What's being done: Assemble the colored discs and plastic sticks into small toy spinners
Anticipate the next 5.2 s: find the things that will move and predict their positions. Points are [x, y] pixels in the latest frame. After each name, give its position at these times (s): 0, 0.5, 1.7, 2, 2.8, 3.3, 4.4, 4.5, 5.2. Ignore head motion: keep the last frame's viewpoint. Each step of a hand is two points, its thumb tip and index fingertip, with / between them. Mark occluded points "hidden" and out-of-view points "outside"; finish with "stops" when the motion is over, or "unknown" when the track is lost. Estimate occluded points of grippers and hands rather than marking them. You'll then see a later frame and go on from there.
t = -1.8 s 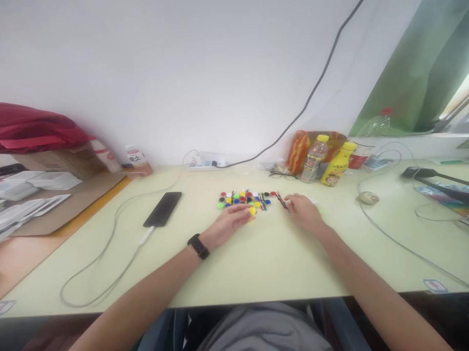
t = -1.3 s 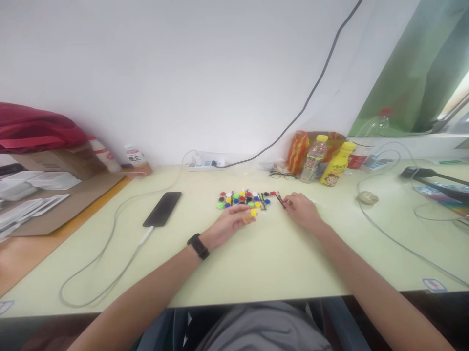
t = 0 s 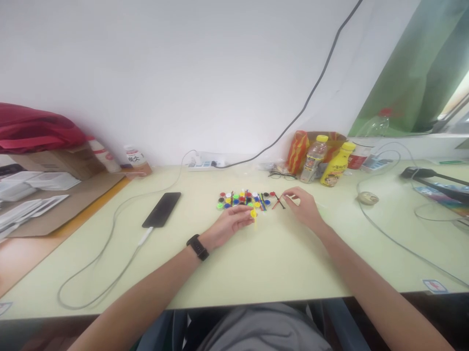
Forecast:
yellow toy spinner: [254, 214] [254, 214] [253, 213] [252, 212] [257, 215] [258, 218] hidden hidden [308, 214]
blue plastic stick: [289, 196] [278, 197] [280, 206] [270, 225] [276, 195] [269, 207] [300, 205] [302, 204] [260, 212]
blue disc: [267, 203] [267, 203] [273, 208] [260, 234] [255, 240] [255, 240] [256, 241] [255, 240] [251, 221]
left hand: [251, 214]/[252, 210] [251, 214]/[253, 210] [250, 213]/[252, 209] [250, 213]/[251, 209] [254, 217]/[251, 216] [259, 228]/[251, 223] [262, 253]/[262, 237] [261, 250]/[261, 240] [259, 230]/[256, 220]
right hand: [286, 197]/[284, 197] [279, 199]/[280, 200] [289, 206]/[282, 208] [280, 220]/[273, 223] [276, 200]/[277, 212] [264, 213]/[269, 219] [307, 214]/[310, 216] [309, 215]/[312, 216] [268, 215]/[265, 220]

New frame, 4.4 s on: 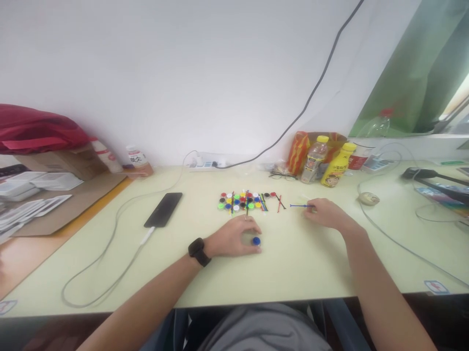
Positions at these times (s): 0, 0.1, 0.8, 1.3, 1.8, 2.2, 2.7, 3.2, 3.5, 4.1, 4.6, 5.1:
blue plastic stick: [300, 206] [302, 205] [261, 212] [259, 223] [254, 221] [252, 221] [259, 222] stops
blue disc: [256, 241] [256, 240] [252, 221] [256, 222] [254, 221] [253, 221] [257, 219] [256, 216] [256, 216] [256, 216] [256, 219] [256, 220]
left hand: [263, 253]/[263, 237] [261, 250]/[261, 240] [260, 230]/[256, 220] [261, 227]/[261, 223] [260, 224]/[257, 222] [260, 224]/[253, 221] [257, 221]/[255, 216] stops
right hand: [308, 215]/[311, 217] [309, 215]/[312, 216] [268, 215]/[266, 220] [262, 225]/[263, 228] [273, 211]/[276, 217] [265, 221]/[264, 224] [268, 213]/[265, 208] [269, 215]/[272, 225] [268, 215]/[276, 228] [269, 209]/[274, 223] stops

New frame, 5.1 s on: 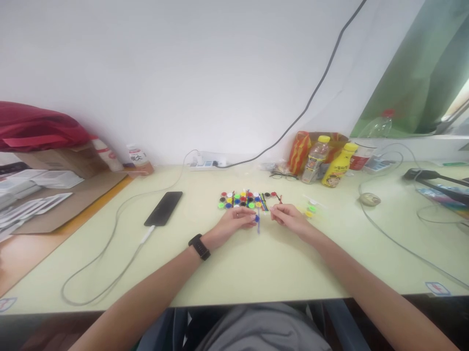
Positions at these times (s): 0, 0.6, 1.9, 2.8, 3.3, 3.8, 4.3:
blue plastic stick: [259, 221] [255, 220] [255, 217] [268, 230] [300, 211] [313, 211] [313, 211]
blue disc: [256, 219] [255, 216] [255, 217] [267, 229] [282, 222] [296, 216] [310, 211]
left hand: [256, 218]/[256, 215] [254, 212]/[255, 216] [253, 213]/[252, 219] [262, 230]/[262, 229] stops
right hand: [269, 208]/[274, 222] [268, 211]/[271, 221] [265, 216]/[269, 223] [266, 228]/[277, 232] [304, 214]/[303, 216] [286, 211]/[279, 208] [284, 212]/[280, 217]

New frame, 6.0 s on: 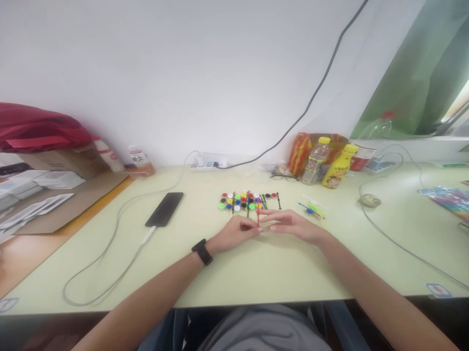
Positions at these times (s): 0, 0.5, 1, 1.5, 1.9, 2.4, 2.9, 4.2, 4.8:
red plastic stick: [259, 218] [272, 195] [282, 199] [284, 206] [280, 227] [266, 219] [259, 226] [263, 221] [259, 223]
red disc: [274, 195] [274, 195] [274, 195] [276, 202] [269, 231] [250, 231] [249, 226] [259, 222] [257, 220]
left hand: [262, 230]/[260, 238] [264, 232]/[264, 233] [263, 232]/[263, 234] [263, 233]/[263, 235] [265, 242]/[263, 219] [263, 240]/[259, 235] [264, 235]/[255, 228] [261, 226]/[260, 226] [258, 219]/[257, 217]
right hand: [272, 232]/[261, 222] [275, 212]/[271, 206] [285, 211]/[283, 212] [284, 209]/[295, 218] [275, 220]/[296, 223] [277, 222]/[279, 228] [267, 229]/[264, 226] [267, 223]/[266, 223] [268, 217]/[263, 205]

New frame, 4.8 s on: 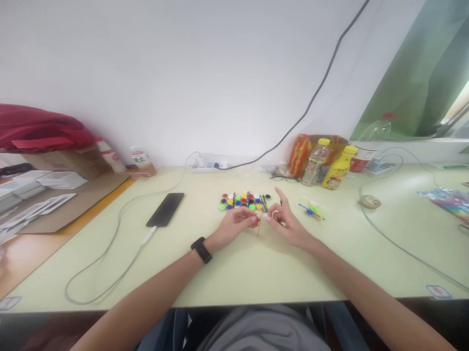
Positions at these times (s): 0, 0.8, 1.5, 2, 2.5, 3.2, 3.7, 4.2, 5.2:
red plastic stick: [259, 223] [262, 224] [259, 224] [261, 225] [262, 223] [263, 221] [260, 219] [260, 221] [279, 210]
red disc: [257, 220] [261, 223] [257, 220] [258, 221] [259, 222] [260, 222] [258, 219] [257, 217] [277, 208]
right hand: [269, 218]/[263, 206] [265, 226]/[267, 223] [267, 222]/[267, 200] [265, 223]/[270, 224] [267, 220]/[265, 207] [265, 225]/[269, 222] [267, 216]/[265, 202] [276, 209]/[282, 230] [277, 209]/[281, 213]

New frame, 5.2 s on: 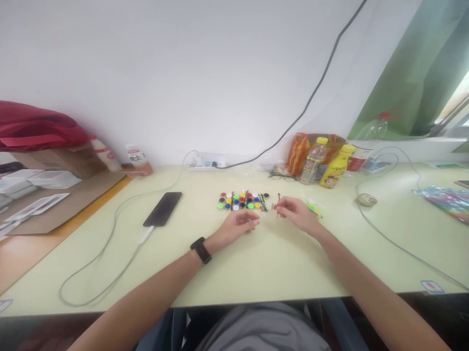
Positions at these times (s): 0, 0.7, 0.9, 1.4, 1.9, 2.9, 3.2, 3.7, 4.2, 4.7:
red plastic stick: [278, 209] [297, 204] [302, 203] [306, 204] stops
red disc: [276, 207] [292, 207] [297, 207] [308, 207] stops
right hand: [276, 208]/[280, 212] [301, 212]/[305, 215] [306, 206]/[308, 206] [280, 210]/[276, 203] [284, 210]/[276, 208] [282, 207]/[278, 207] [279, 205]/[276, 206] [286, 203]/[279, 204] [284, 204]/[277, 203] [279, 207]/[283, 213]

